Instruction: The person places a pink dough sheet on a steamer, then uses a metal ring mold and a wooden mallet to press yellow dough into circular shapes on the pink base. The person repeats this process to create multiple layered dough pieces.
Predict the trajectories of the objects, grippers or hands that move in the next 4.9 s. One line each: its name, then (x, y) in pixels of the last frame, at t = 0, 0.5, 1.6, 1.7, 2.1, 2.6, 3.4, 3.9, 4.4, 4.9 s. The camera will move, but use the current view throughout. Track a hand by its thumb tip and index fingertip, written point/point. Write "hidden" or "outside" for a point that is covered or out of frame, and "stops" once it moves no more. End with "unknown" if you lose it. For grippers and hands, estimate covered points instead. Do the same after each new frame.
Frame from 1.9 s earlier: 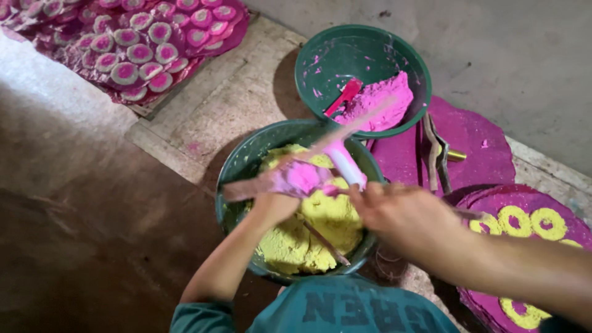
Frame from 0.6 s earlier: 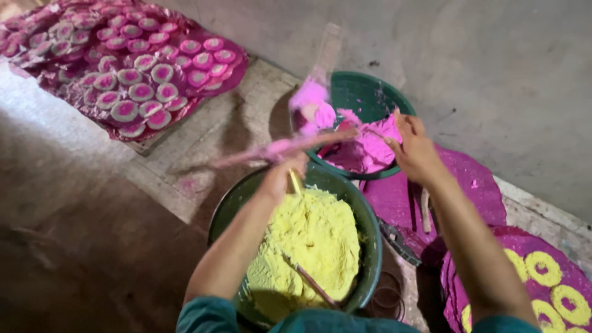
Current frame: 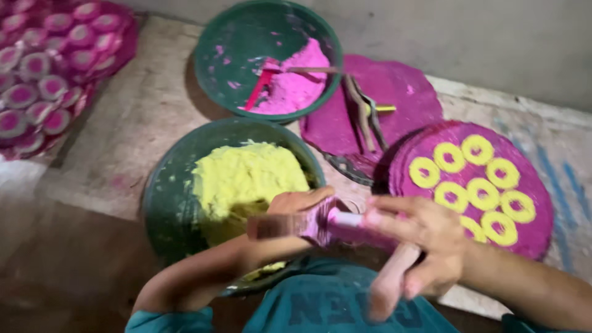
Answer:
wooden dough press with brass nozzle and pink dough: (347, 231) (462, 241) (513, 206) (499, 215) (464, 184) (450, 180) (479, 210) (509, 196) (494, 188) (466, 164)
left hand: (334, 233)/(334, 214) (453, 263)/(446, 236) (443, 156)/(444, 138) (444, 152)/(479, 138) (403, 130)/(426, 134) (395, 129)/(418, 135) (424, 156)/(440, 161) (461, 145)/(473, 146) (449, 138)/(461, 144) (419, 119)/(427, 124)
right hand: (405, 287)/(403, 281) (527, 290)/(475, 243) (577, 234)/(505, 231) (545, 232)/(494, 247) (505, 198)/(493, 230) (482, 198)/(471, 221) (511, 227)/(503, 257) (552, 213)/(534, 246) (529, 209)/(517, 231) (494, 180)/(483, 192)

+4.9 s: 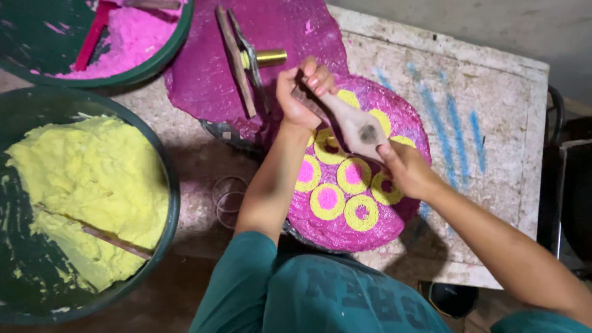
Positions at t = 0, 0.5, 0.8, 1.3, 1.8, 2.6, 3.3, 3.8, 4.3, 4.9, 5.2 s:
wooden dough press with brass nozzle and pink dough: (352, 128) (361, 109) (372, 83) (354, 75) (396, 102) (426, 128) (421, 138) (427, 158) (434, 161) (461, 152) (461, 178)
left hand: (292, 69)/(303, 76) (297, 33)/(323, 41) (312, 2)/(330, 21) (296, 0)/(314, 19) (353, 32)/(362, 46) (392, 60)/(398, 72) (396, 69)/(400, 84) (393, 94)/(394, 106) (403, 91)/(407, 104) (415, 159)/(407, 130) (424, 198)/(436, 182)
right hand: (381, 147)/(376, 155) (395, 128)/(378, 148) (408, 103)/(396, 120) (384, 97)/(384, 100) (426, 122)/(420, 145) (456, 151)/(447, 177) (445, 162)/(435, 179) (453, 183)/(447, 191) (462, 182)/(454, 194) (486, 187)/(457, 193) (487, 236)/(474, 209)

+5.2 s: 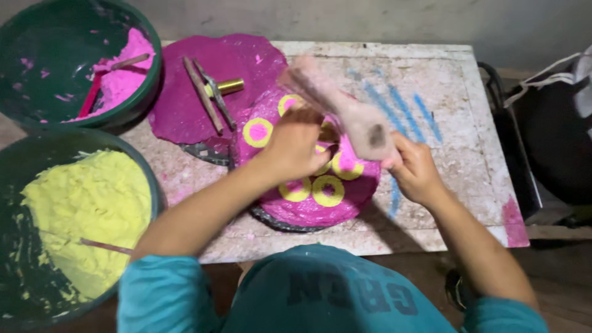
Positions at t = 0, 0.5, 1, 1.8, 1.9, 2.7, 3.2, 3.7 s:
wooden dough press with brass nozzle and pink dough: (350, 125) (141, 283) outside outside outside outside (8, 126) (33, 190)
wooden spatula with pink dough: (127, 63) (127, 63) (127, 63) (101, 55) (95, 55) (98, 83) (24, 52) (36, 151)
left hand: (330, 148)/(332, 133) (137, 292)/(150, 282) outside/(20, 234) (20, 90)/(30, 95) (19, 90)/(27, 92) (6, 80)/(14, 80) (30, 133)/(21, 111) (38, 194)/(36, 176)
right hand: (380, 161)/(380, 152) (159, 286)/(178, 245) (54, 221)/(76, 194) (120, 62)/(126, 58) (121, 57)/(121, 54) (119, 86)/(96, 87) (46, 81)/(47, 83) (67, 170)/(43, 162)

